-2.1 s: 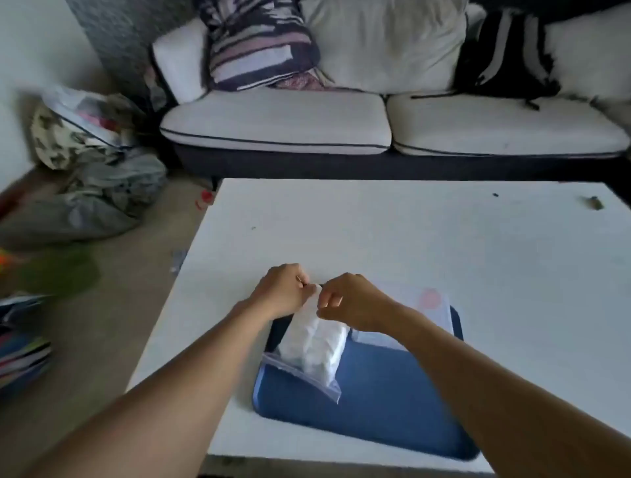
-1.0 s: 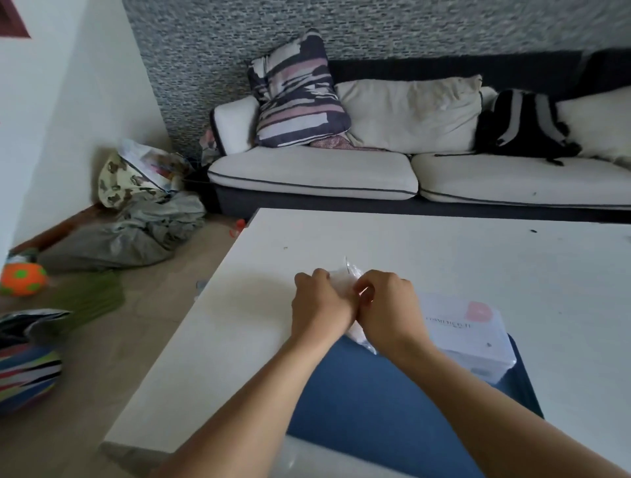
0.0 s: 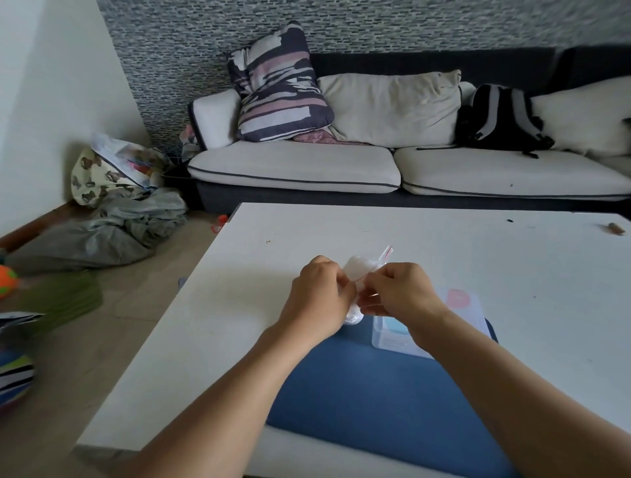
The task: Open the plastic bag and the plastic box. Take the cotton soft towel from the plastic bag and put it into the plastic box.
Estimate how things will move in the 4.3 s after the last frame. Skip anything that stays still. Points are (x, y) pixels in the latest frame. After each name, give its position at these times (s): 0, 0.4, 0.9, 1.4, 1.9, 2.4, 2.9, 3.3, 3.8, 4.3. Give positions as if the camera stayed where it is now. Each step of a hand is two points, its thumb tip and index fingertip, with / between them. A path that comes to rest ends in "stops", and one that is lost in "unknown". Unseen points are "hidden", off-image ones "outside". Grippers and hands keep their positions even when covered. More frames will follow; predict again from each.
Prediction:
clear zip bag of cotton towels: (357, 286) (351, 291) (341, 299) (352, 289) (342, 317) (337, 309) (337, 316) (335, 305) (330, 302) (330, 303)
clear plastic box with hinged lid: (426, 323) (426, 323) (426, 323) (426, 323) (424, 322) (429, 345) (442, 332) stops
small stack of white cotton towels: hidden hidden hidden hidden hidden hidden hidden (339, 312) (336, 295) (337, 296)
left hand: (349, 279)/(344, 290) (325, 257)/(321, 266) (319, 248)/(315, 259) (327, 284)/(340, 277) (350, 359)/(345, 300) (399, 353)/(378, 290) (313, 358)/(300, 326) (320, 282)/(322, 291) (316, 275)/(317, 282) (315, 277)/(318, 277)
right hand: (371, 287)/(368, 297) (384, 281)/(380, 290) (362, 295)/(376, 276) (372, 258)/(362, 273) (429, 347)/(427, 310) (434, 317)/(432, 284) (364, 368)/(359, 358) (343, 300)/(343, 296) (330, 294)/(340, 274) (337, 304)/(334, 285)

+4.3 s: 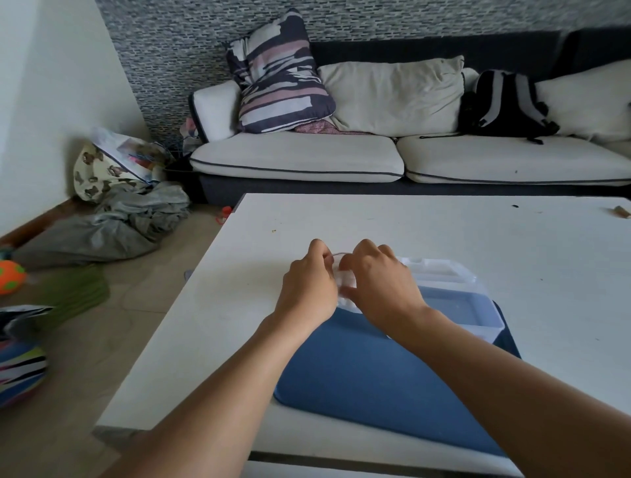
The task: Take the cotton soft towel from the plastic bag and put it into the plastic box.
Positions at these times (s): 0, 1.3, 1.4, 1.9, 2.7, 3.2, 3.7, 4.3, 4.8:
clear zip bag of cotton towels: (341, 284) (372, 331) (372, 331) (372, 331) (372, 331) (372, 331) (372, 331) (339, 312) (339, 300)
small stack of white cotton towels: (346, 279) (376, 267) (380, 264) (386, 267) (427, 271) (472, 297) (477, 303) stops
small stack of white cotton towels: hidden hidden hidden hidden hidden hidden hidden (348, 315) (352, 292)
left hand: (325, 260)/(328, 260) (363, 225)/(385, 247) (372, 233)/(388, 242) (413, 241)/(414, 253) (406, 236)/(424, 266) (395, 321)/(403, 325) (422, 317)/(413, 289) (318, 284)/(318, 288) (329, 266)/(322, 273)
right hand: (347, 288)/(343, 269) (361, 292)/(358, 263) (362, 291)/(362, 249) (363, 289)/(358, 265) (428, 265)/(430, 266) (470, 294)/(480, 284) (457, 260)/(482, 247) (351, 311)/(340, 301) (353, 302)/(351, 275)

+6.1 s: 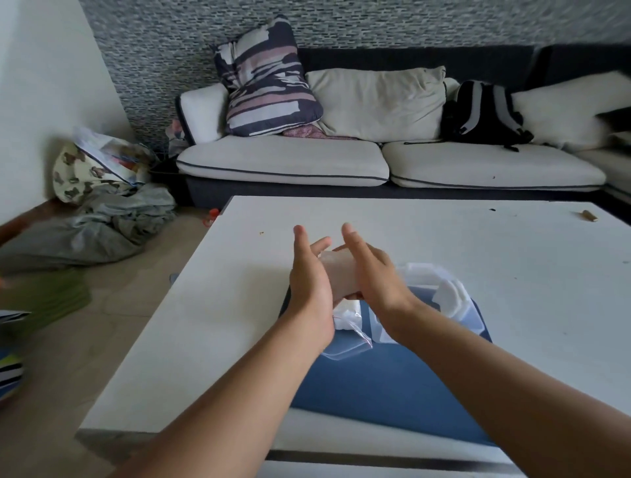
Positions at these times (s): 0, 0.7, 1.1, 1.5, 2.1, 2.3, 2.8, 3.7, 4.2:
clear zip bag of cotton towels: (345, 323) (345, 323) (345, 323) (345, 323) (345, 323) (345, 323) (345, 323) (322, 288) (318, 275)
small stack of white cotton towels: (339, 273) (368, 272) (373, 267) (371, 261) (432, 298) (431, 300) (439, 308) (434, 304) (434, 304)
small stack of white cotton towels: hidden hidden hidden hidden hidden hidden hidden (331, 293) (327, 275)
left hand: (310, 224)/(343, 236) (362, 240)/(387, 253) (359, 236)/(382, 245) (353, 239)/(375, 249) (399, 321)/(392, 301) (395, 330)/(391, 321) (395, 336)/(395, 334) (301, 295)/(308, 296) (300, 270)/(311, 269)
right hand: (340, 230)/(327, 263) (369, 218)/(366, 241) (391, 213)/(360, 222) (361, 266)/(363, 256) (422, 290)/(451, 287) (424, 292)/(449, 284) (427, 292)/(445, 270) (337, 291)/(334, 282) (341, 280)/(328, 265)

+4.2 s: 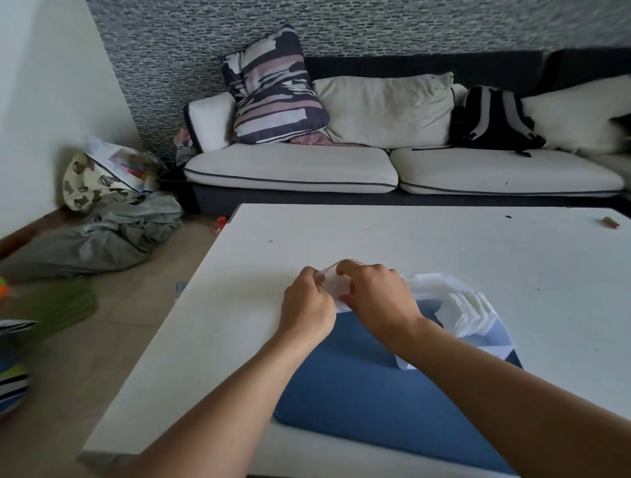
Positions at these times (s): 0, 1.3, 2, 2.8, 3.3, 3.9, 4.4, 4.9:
clear zip bag of cotton towels: (333, 288) (327, 302) (369, 336) stops
small stack of white cotton towels: (340, 287) (343, 300) (398, 249) (386, 258) (386, 267) (385, 263) (377, 267) (385, 265)
left hand: (312, 282)/(324, 281) (306, 294)/(326, 285) (392, 261)/(369, 245) (396, 275)/(380, 257) (395, 282)/(384, 267) (379, 268)/(384, 264) (376, 272)/(372, 272) (366, 269)/(380, 267)
right hand: (355, 293)/(341, 276) (345, 313)/(346, 303) (403, 256)/(396, 244) (389, 272)/(387, 257) (389, 273)/(388, 258) (396, 278)/(384, 249) (392, 256)/(394, 254) (395, 254)/(391, 255)

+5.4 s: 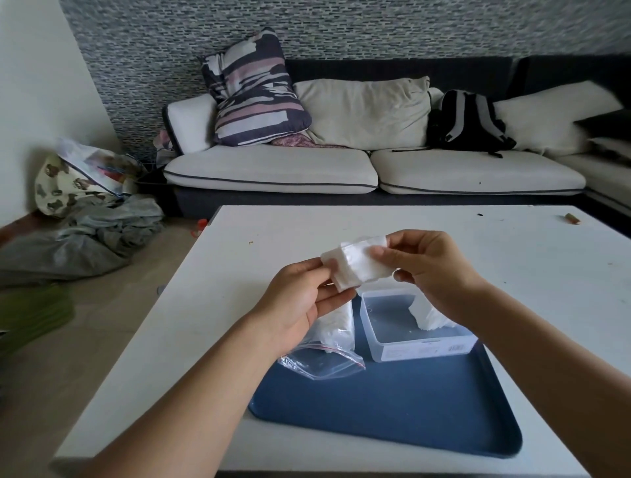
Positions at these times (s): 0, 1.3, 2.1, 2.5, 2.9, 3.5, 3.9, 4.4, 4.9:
clear zip bag of cotton towels: (328, 332) (328, 332) (328, 332) (328, 332) (328, 332) (340, 329) (323, 320) (318, 311) (322, 316)
small stack of white cotton towels: (357, 262) (365, 267) (420, 265) (411, 312) (425, 315) (430, 306) stops
small stack of white cotton towels: hidden hidden hidden hidden hidden (337, 312) (339, 322) (339, 313) (341, 326)
left hand: (335, 267)/(349, 263) (351, 264)/(362, 260) (384, 263)/(377, 277) (396, 343)/(390, 323) (391, 352)/(380, 343) (332, 360)/(314, 301) (306, 298)/(299, 315) (315, 283)/(302, 298) (305, 311)/(302, 298)
right hand: (373, 253)/(377, 256) (360, 237)/(367, 225) (408, 260)/(425, 274) (403, 300)/(422, 296) (388, 288)/(426, 279) (382, 294)/(374, 297) (335, 318)/(326, 314) (344, 309)/(330, 289) (344, 332)/(344, 325)

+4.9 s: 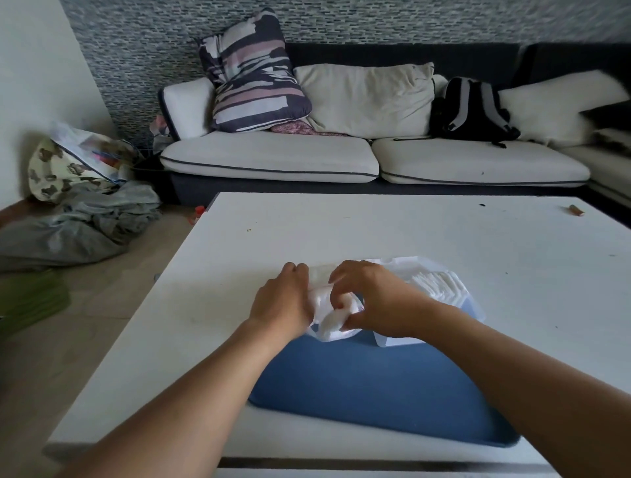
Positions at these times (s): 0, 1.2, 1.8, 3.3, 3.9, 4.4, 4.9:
clear zip bag of cotton towels: (321, 304) (352, 323) stops
small stack of white cotton towels: (341, 314) (345, 262) (360, 254) (381, 250) (410, 256) (400, 299) (410, 302)
left hand: (304, 299)/(301, 285) (345, 229)/(355, 240) (346, 237)/(370, 242) (393, 246)/(387, 256) (384, 294)/(377, 270) (390, 354)/(391, 324) (393, 360)/(390, 341)
right hand: (344, 320)/(344, 313) (359, 217)/(374, 179) (331, 246)/(337, 218) (384, 213)/(377, 229) (409, 253)/(425, 262) (397, 294)/(421, 283) (396, 294)/(422, 285)

